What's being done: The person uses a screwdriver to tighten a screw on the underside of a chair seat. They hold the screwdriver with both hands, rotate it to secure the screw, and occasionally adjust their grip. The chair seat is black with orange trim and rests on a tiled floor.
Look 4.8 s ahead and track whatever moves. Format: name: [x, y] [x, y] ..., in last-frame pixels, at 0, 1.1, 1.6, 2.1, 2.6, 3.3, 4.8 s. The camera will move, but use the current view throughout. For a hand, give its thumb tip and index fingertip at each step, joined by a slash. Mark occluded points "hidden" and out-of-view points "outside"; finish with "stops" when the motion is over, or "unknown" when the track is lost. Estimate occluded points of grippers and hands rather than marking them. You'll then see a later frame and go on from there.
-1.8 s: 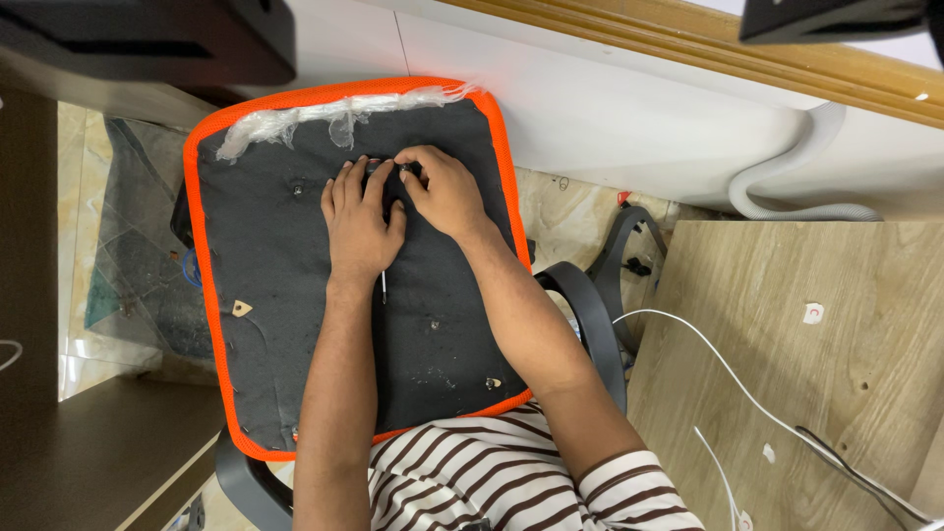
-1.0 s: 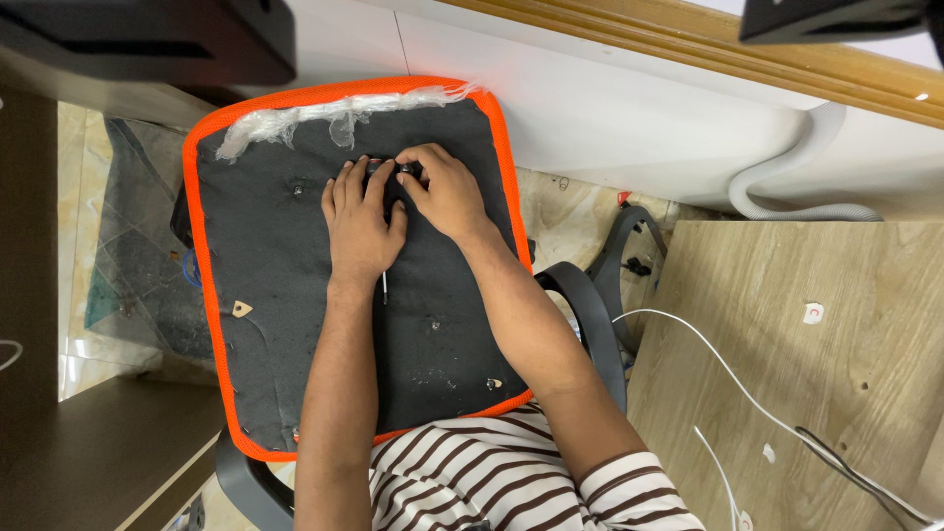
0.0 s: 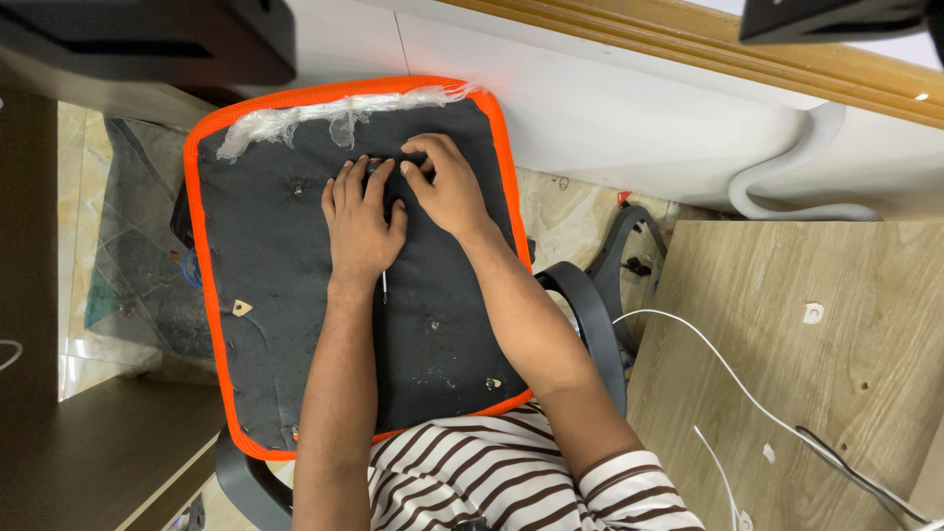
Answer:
red and black screwdriver: [381, 229] [381, 229] [381, 229] [381, 229] [381, 229] [351, 202] [339, 211]
left hand: [399, 207]/[387, 161] [395, 206]/[384, 162] [395, 205]/[384, 162] [400, 207]/[385, 162] [391, 202]/[384, 156] [361, 202]/[346, 154] [338, 183]/[302, 151]
right hand: [407, 167]/[406, 149] [394, 433]/[336, 343] [385, 432]/[338, 354] [343, 365]/[289, 345] [393, 131]/[370, 101] [376, 181]/[365, 165] [361, 242]/[364, 225]

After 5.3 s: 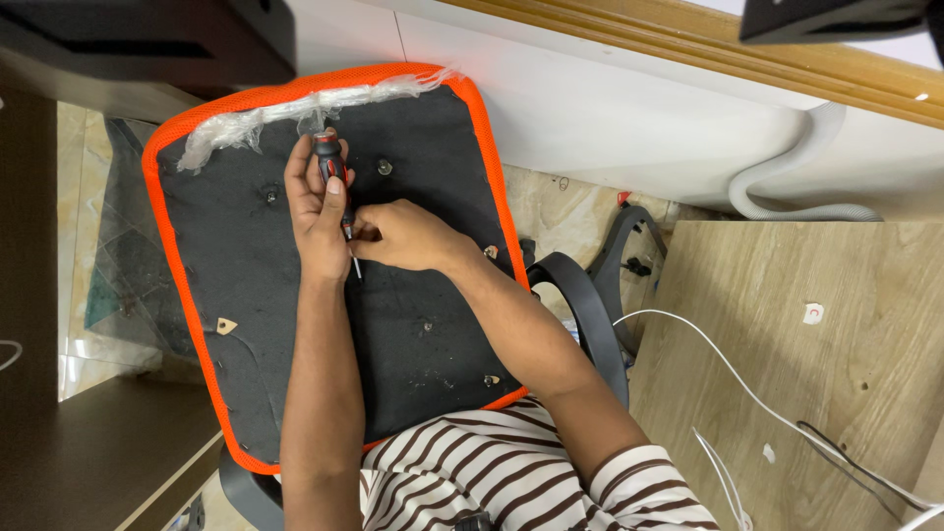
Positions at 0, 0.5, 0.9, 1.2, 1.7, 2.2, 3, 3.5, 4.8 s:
red and black screwdriver: [339, 201] [391, 133] [389, 139] [362, 122] [368, 133] [376, 128] [376, 135] [362, 154] [380, 117]
left hand: [336, 178]/[309, 137] [392, 190]/[374, 154] [387, 194]/[366, 155] [388, 194]/[361, 154] [395, 201]/[372, 162] [398, 206]/[372, 164] [395, 204]/[371, 165] [400, 206]/[372, 167] [392, 205]/[367, 165]
right hand: [351, 251]/[358, 238] [383, 160]/[382, 149] [380, 158]/[373, 137] [368, 152]/[364, 139] [375, 156]/[369, 145] [374, 156]/[376, 150] [372, 160]/[372, 150] [377, 167]/[374, 154] [364, 156]/[368, 144]

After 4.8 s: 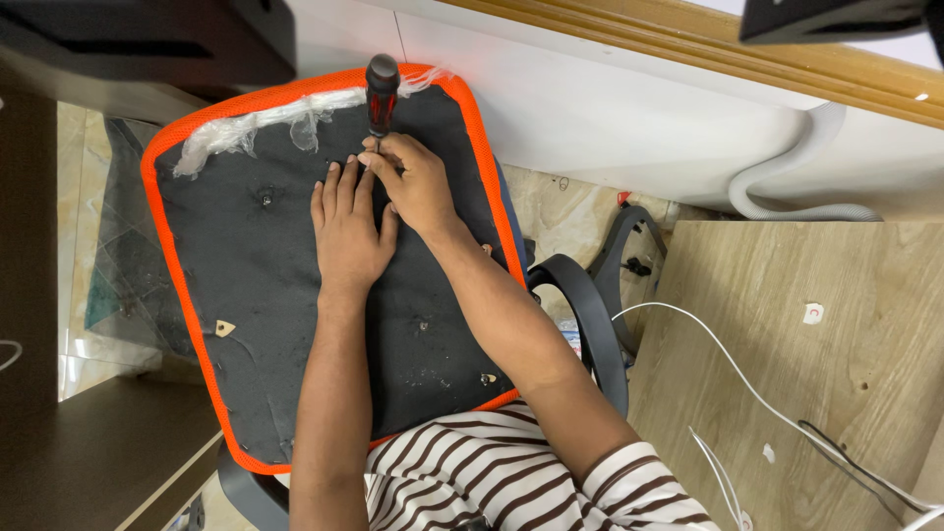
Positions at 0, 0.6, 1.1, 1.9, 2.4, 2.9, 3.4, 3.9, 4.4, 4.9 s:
red and black screwdriver: [379, 118] [372, 100] [385, 181] [427, 139] [382, 140] [401, 136] [408, 148] [391, 138] [326, 209] [340, 227]
left hand: [391, 205]/[366, 165] [386, 209]/[360, 171] [372, 208]/[347, 172] [384, 188]/[357, 152] [362, 166]/[342, 156] [369, 172]/[356, 159] [382, 195]/[370, 164] [354, 186]/[346, 161] [343, 191]/[343, 174] [350, 214]/[359, 178]
right hand: [363, 157]/[367, 144] [361, 152]/[357, 134] [354, 165]/[342, 151] [378, 151]/[375, 151] [360, 157]/[357, 153] [365, 152]/[365, 134] [372, 162]/[374, 162] [367, 176]/[370, 156] [364, 238]/[374, 231] [368, 174]/[374, 162]

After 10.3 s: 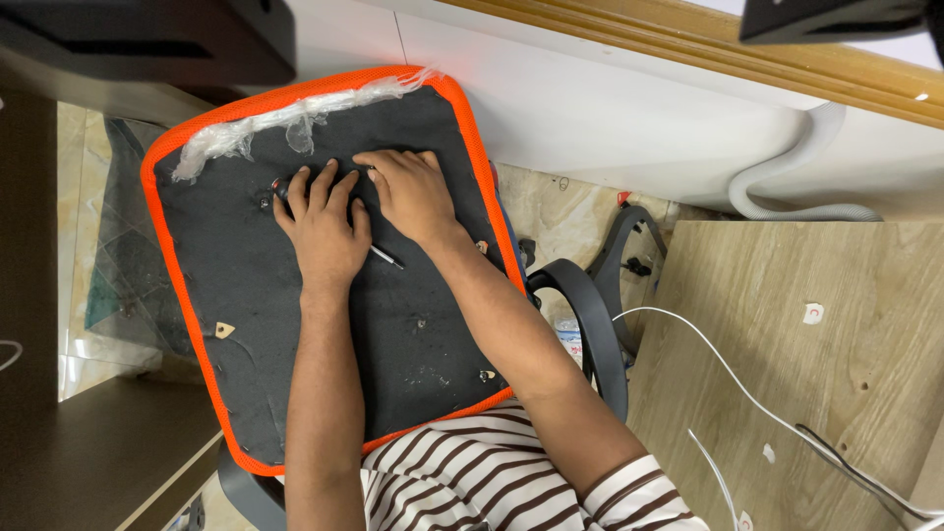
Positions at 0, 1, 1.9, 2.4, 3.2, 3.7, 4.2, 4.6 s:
red and black screwdriver: [338, 223] [338, 223] [338, 223] [338, 223] [338, 223] [338, 223] [349, 214] [353, 204]
left hand: [357, 203]/[353, 173] [356, 203]/[351, 174] [358, 202]/[351, 175] [356, 203]/[349, 174] [357, 203]/[352, 174] [357, 207]/[351, 178] [371, 194]/[363, 167] [376, 174]/[371, 164]
right hand: [370, 173]/[358, 157] [367, 173]/[364, 158] [367, 174]/[375, 156] [367, 173]/[368, 150] [361, 158]/[368, 150] [360, 141]/[374, 137] [379, 151]/[374, 141] [380, 151]/[375, 141]

